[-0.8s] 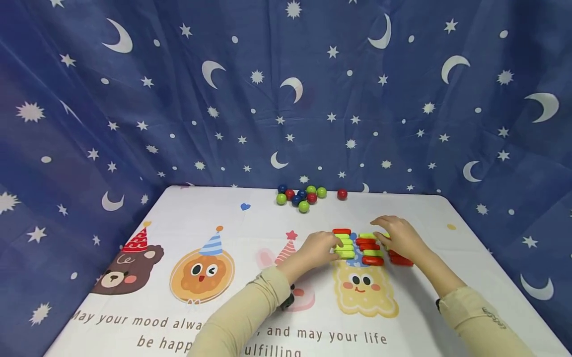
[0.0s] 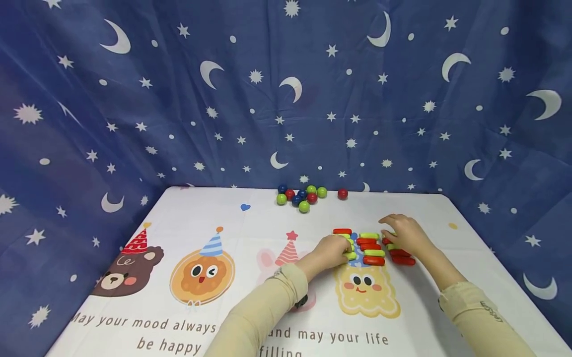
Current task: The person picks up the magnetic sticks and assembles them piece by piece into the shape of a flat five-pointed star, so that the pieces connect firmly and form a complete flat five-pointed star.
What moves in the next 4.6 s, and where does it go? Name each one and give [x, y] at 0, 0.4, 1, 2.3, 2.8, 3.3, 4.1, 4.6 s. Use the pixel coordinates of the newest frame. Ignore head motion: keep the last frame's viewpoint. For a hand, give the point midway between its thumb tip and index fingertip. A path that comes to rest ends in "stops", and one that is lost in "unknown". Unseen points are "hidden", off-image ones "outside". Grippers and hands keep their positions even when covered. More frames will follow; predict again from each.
yellow-green magnetic stick: [349, 256] [346, 264] [325, 269] [264, 264] [266, 264] [270, 255] [283, 234] [282, 246]
green magnetic ball: [304, 206] [304, 206] [304, 206] [304, 206] [305, 211] [306, 216] [298, 219] [287, 227]
left hand: [347, 256] [341, 266] [326, 271] [267, 268] [269, 266] [272, 257] [285, 236] [284, 232]
right hand: [380, 228] [374, 228] [353, 227] [306, 206] [302, 213] [304, 215] [296, 216] [288, 223]

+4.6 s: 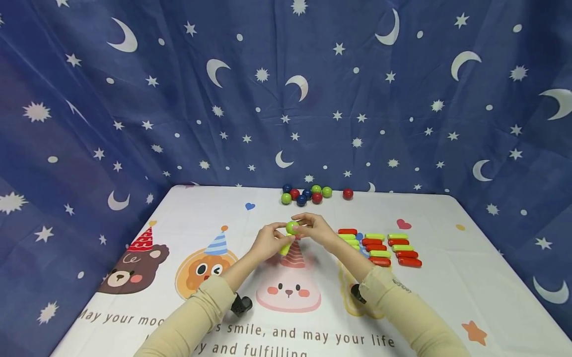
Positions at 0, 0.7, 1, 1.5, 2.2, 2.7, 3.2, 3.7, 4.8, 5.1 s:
yellow-green magnetic stick: [287, 246] [278, 254] [274, 261] [269, 269] [274, 272] [279, 275] [283, 267] [284, 266] [285, 268] [280, 269]
yellow-green magnetic stick: [346, 249] [346, 249] [346, 249] [347, 249] [348, 252] [339, 252] [323, 244] [307, 242] [291, 237] [284, 237]
green magnetic ball: [292, 227] [279, 235] [278, 240] [279, 248] [285, 253] [290, 253] [294, 247] [291, 245] [279, 246] [273, 248]
left hand: [289, 231] [282, 234] [281, 240] [281, 249] [288, 254] [292, 254] [296, 248] [293, 245] [289, 245] [283, 247]
right hand: [293, 223] [322, 229] [340, 240] [347, 250] [351, 254] [340, 256] [323, 246] [307, 242] [307, 230] [318, 219]

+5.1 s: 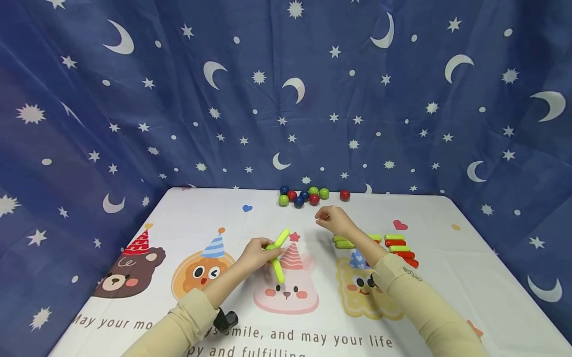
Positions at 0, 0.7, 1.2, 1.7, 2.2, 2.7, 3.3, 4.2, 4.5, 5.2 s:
yellow-green magnetic stick: [278, 271] [279, 276] [279, 283] [278, 283] [284, 280] [284, 283] [283, 286] [286, 289] stops
yellow-green magnetic stick: [282, 238] [278, 244] [280, 249] [280, 249] [284, 245] [286, 247] [284, 249] [289, 251] [290, 253] [280, 257]
green magnetic ball: [271, 250] [269, 258] [271, 264] [271, 263] [275, 260] [277, 262] [275, 264] [279, 267] [280, 270] [273, 276]
red magnetic ball: [314, 199] [314, 200] [313, 204] [316, 210] [319, 211] [318, 218] [312, 226] [302, 235] [298, 238] [286, 240]
left hand: [280, 249] [278, 255] [280, 262] [280, 261] [284, 257] [285, 258] [284, 260] [289, 264] [289, 264] [284, 248]
right hand: [315, 220] [312, 198] [313, 203] [314, 212] [315, 211] [314, 216] [310, 223] [300, 232] [297, 235] [298, 236]

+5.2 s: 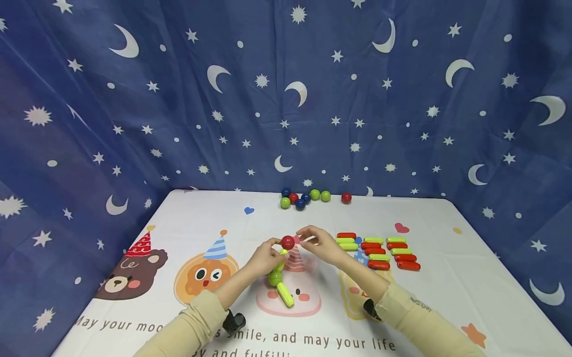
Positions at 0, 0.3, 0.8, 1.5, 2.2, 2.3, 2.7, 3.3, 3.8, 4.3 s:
yellow-green magnetic stick: [285, 294] [284, 291] [280, 288] [280, 286] [282, 285] [282, 285] [281, 286] [281, 291] [291, 294] [298, 300]
yellow-green magnetic stick: [282, 259] [279, 258] [279, 255] [278, 255] [278, 255] [278, 255] [277, 256] [277, 259] [277, 267] [276, 273]
yellow-green magnetic stick: [348, 246] [348, 246] [348, 246] [347, 249] [333, 250] [330, 249] [319, 246] [302, 244] [293, 244] [286, 246]
green magnetic ball: [274, 278] [273, 275] [271, 272] [270, 271] [271, 270] [271, 270] [271, 271] [270, 275] [275, 284] [279, 293]
red magnetic ball: [288, 242] [287, 240] [286, 239] [285, 238] [284, 237] [284, 237] [285, 238] [284, 241] [277, 248] [271, 250]
right hand: [299, 238] [318, 241] [344, 244] [346, 250] [329, 250] [327, 250] [315, 248] [300, 243] [294, 240] [286, 241]

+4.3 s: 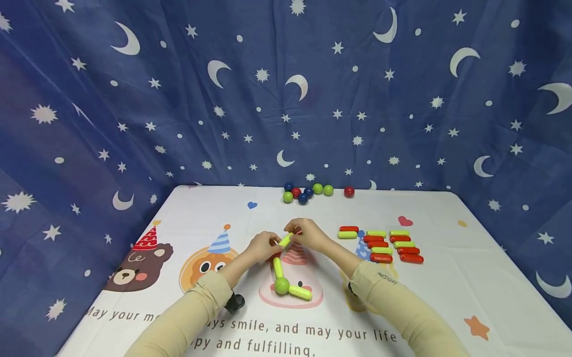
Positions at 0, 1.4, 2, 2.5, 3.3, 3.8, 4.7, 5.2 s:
yellow-green magnetic stick: [300, 293] [303, 291] [302, 290] [302, 290] [285, 280] [284, 280] [279, 277] [279, 277]
yellow-green magnetic stick: [278, 267] [277, 268] [277, 268] [277, 268] [263, 262] hidden hidden hidden
yellow-green magnetic stick: [286, 240] [285, 241] [284, 241] [285, 240] [271, 236] stops
green magnetic ball: [282, 286] [283, 285] [283, 286] [283, 285] [267, 276] hidden hidden hidden
red magnetic ball: [273, 244] [272, 245] [273, 245] [273, 244] [263, 246] [257, 247] stops
dark blue magnetic ball: [303, 199] [306, 209] [297, 225] [295, 230] [281, 228] stops
left hand: [282, 246] [279, 247] [279, 247] [280, 247] [272, 240] [282, 282] [276, 281] [276, 282]
right hand: [288, 235] [303, 212] [293, 221] [292, 228] [317, 233] [335, 221] [345, 192] [344, 201]

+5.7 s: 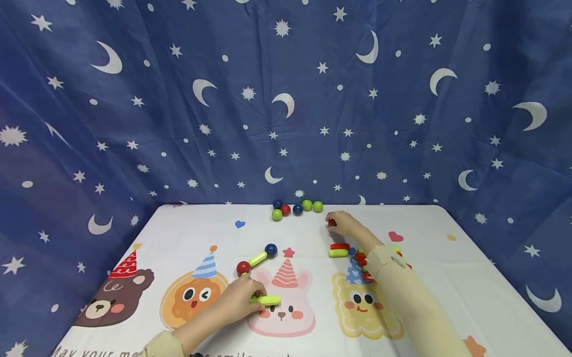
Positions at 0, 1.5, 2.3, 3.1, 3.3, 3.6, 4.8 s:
yellow-green magnetic stick: [338, 253] [338, 253] [336, 253] [298, 286] [296, 287] [296, 286] [281, 292]
red magnetic ball: hidden [289, 294] [286, 298] [285, 295] [284, 295] [284, 296] [264, 294]
left hand: [266, 305] [264, 304] [269, 300] [285, 295] [285, 296] [285, 296] [276, 296]

